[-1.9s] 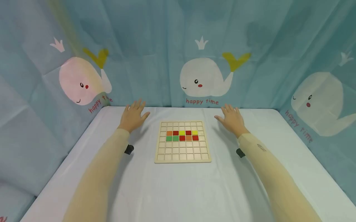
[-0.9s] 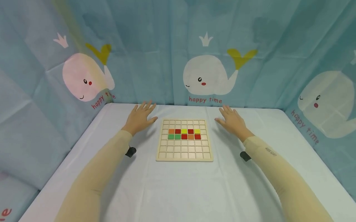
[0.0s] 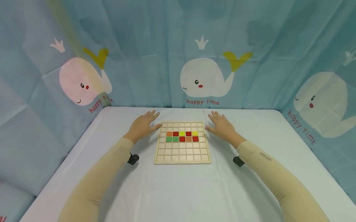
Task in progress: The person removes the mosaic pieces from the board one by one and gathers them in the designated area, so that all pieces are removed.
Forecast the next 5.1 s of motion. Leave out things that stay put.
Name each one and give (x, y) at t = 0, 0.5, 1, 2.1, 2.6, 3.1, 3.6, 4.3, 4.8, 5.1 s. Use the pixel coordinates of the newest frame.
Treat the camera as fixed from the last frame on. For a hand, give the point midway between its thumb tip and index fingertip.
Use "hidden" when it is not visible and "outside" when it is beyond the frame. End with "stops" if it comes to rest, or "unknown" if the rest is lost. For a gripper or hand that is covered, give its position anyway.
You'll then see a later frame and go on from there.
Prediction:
left hand: (156, 119) (155, 121) (154, 122) (155, 132) (155, 136) stops
right hand: (205, 121) (203, 122) (200, 124) (195, 131) stops

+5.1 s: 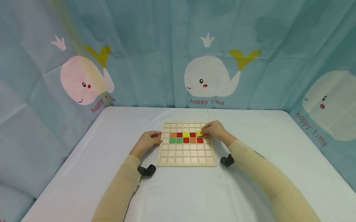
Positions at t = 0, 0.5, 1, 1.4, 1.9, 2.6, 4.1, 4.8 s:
yellow square mosaic tile: (200, 133) (204, 131) (210, 130) (213, 129) (216, 129) (220, 130) stops
right hand: (198, 131) (202, 129) (209, 128) (212, 128) (215, 127) (219, 129) (219, 130) (217, 127)

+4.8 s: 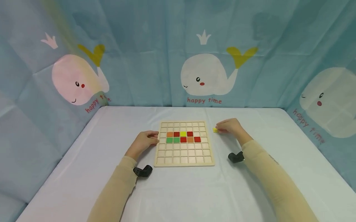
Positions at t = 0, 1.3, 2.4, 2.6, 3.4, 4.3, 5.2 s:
right hand: (214, 126) (193, 129) (189, 132) stops

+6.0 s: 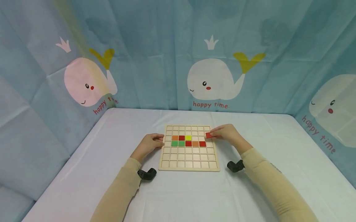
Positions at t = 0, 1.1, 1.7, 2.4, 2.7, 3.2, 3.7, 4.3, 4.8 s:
red square mosaic tile: (209, 135) (227, 131) (232, 131) (233, 133) stops
right hand: (208, 133) (226, 129) (232, 128) (234, 131) (233, 132) (234, 132) (234, 133) (236, 128) (218, 127)

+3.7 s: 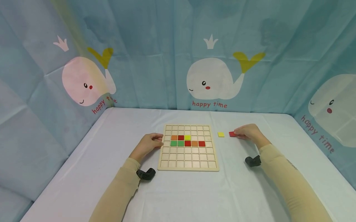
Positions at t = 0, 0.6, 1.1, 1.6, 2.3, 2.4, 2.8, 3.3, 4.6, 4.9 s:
right hand: (233, 132) (235, 127) (218, 126) (204, 129) (193, 132) (192, 133) (188, 134) (186, 136) stops

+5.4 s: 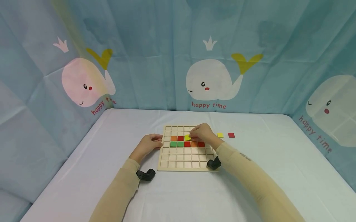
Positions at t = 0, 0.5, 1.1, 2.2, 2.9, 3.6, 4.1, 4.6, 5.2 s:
yellow square mosaic tile: (188, 138) (194, 135) (204, 135) (217, 133) (225, 131) (233, 129) (236, 129) (239, 130) (241, 132)
right hand: (186, 135) (193, 133) (203, 132) (217, 131) (225, 129) (233, 127) (237, 126) (239, 127) (242, 129)

